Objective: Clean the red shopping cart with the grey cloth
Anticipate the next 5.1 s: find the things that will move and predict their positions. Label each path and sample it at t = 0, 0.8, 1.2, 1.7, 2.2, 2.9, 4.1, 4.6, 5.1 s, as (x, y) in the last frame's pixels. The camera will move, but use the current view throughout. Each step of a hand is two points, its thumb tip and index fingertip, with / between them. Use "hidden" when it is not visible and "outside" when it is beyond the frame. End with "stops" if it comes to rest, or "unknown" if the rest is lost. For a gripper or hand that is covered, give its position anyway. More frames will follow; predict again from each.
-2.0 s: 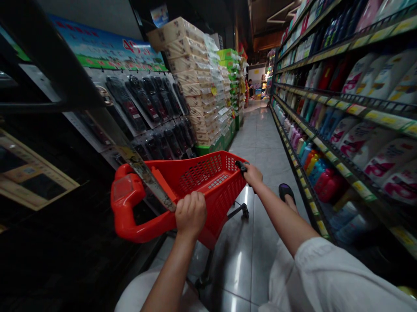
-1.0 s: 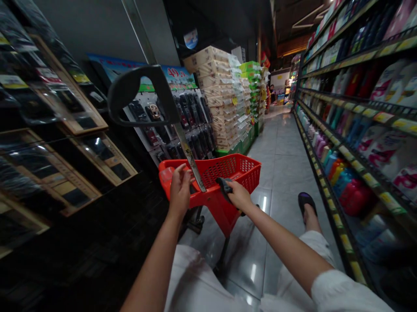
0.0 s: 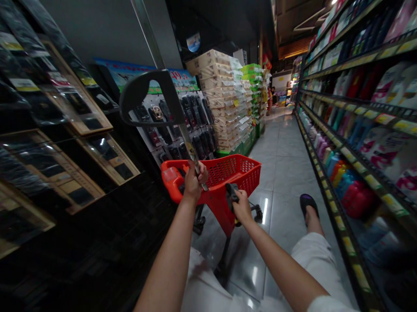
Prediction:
grey and yellow cloth: (232, 195) (240, 191) (235, 193) (229, 205) (237, 198) (226, 200) (218, 192) (227, 217) (224, 211)
left hand: (190, 160)/(202, 174) (189, 157)/(202, 172) (190, 157)/(203, 172) (190, 157)/(203, 172) (190, 156)/(203, 171) (197, 152)/(208, 166) stops
right hand: (234, 200)/(229, 190) (240, 191)/(239, 185) (233, 192)/(233, 190) (231, 213)/(224, 204) (236, 197)/(236, 194) (224, 200)/(224, 198) (217, 199)/(215, 188) (225, 215)/(224, 215) (224, 211)/(227, 204)

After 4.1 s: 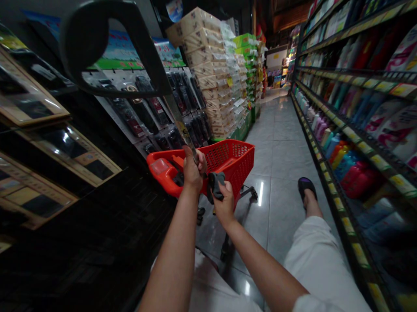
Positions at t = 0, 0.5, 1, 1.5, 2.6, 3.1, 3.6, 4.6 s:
grey and yellow cloth: (215, 186) (226, 211) (223, 205) (226, 216) (236, 219) (237, 219) (235, 219) (225, 210)
right hand: (214, 194)/(211, 183) (225, 209)/(223, 209) (222, 205)/(225, 197) (227, 211)/(230, 206) (235, 213)/(237, 210) (236, 209)/(237, 206) (234, 214)/(237, 213) (223, 206)/(228, 200)

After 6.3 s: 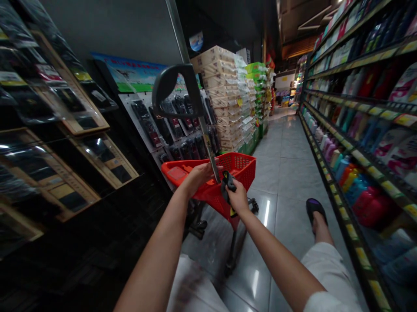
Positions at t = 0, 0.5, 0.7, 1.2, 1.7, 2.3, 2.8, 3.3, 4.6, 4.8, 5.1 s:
red shopping cart: (215, 184) (220, 186) (220, 187) (221, 185) (217, 187) (227, 177) (230, 177) (234, 177) (238, 176) stops
grey and yellow cloth: (227, 185) (234, 146) (238, 159) (231, 122) (237, 162) (258, 158) (264, 173) (266, 178) (280, 162) (277, 163) (265, 169)
left hand: (212, 161)/(219, 160) (214, 153)/(234, 151) (215, 152)/(235, 150) (213, 151)/(234, 150) (229, 155)/(238, 167) (222, 165)/(222, 168) (225, 168)/(224, 171) (227, 166)/(227, 168) (230, 162)/(228, 167) stops
right hand: (226, 186)/(224, 180) (232, 150)/(236, 142) (236, 159)/(238, 154) (229, 127)/(231, 119) (233, 164)/(239, 157) (253, 162)/(258, 156) (262, 168)/(262, 169) (264, 174)/(264, 175) (276, 167)/(277, 161) (271, 169)/(272, 162) (265, 175)/(263, 165)

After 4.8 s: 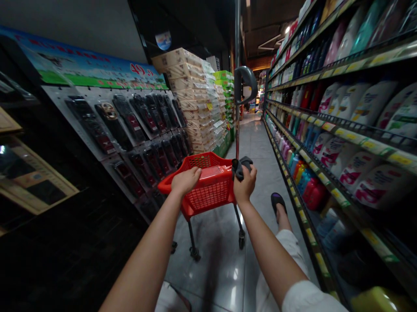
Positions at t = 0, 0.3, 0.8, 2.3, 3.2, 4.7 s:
grey and yellow cloth: (241, 167) (231, 173) (242, 161) (229, 170) (205, 169) (203, 175)
left hand: (200, 169)/(199, 174) (199, 169)/(198, 175) (200, 168)/(198, 174) (204, 169)/(202, 175) (196, 157)/(209, 170) unknown
right hand: (236, 173)/(237, 166) (231, 179)/(229, 170) (238, 167)/(238, 160) (228, 178)/(224, 169) (211, 173)/(207, 170) (210, 181)/(201, 180)

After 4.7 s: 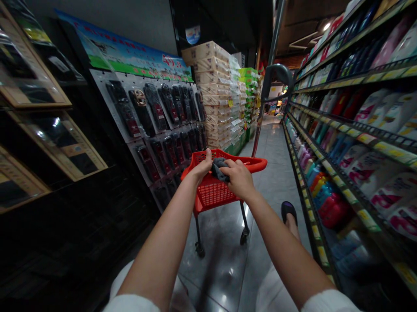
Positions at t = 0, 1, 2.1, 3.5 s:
grey and yellow cloth: (220, 169) (262, 167) (248, 172) (257, 170)
right hand: (226, 176)/(217, 173) (260, 170)/(258, 166) (242, 180)/(246, 168) (253, 178)/(254, 166)

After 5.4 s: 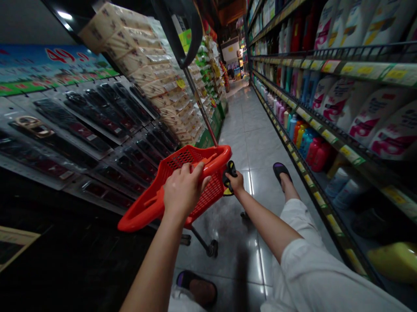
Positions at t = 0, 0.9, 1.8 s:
grey and yellow cloth: (229, 176) (228, 179) (218, 173)
right hand: (226, 173)/(227, 173) (226, 178)/(227, 175) (215, 175)/(221, 167)

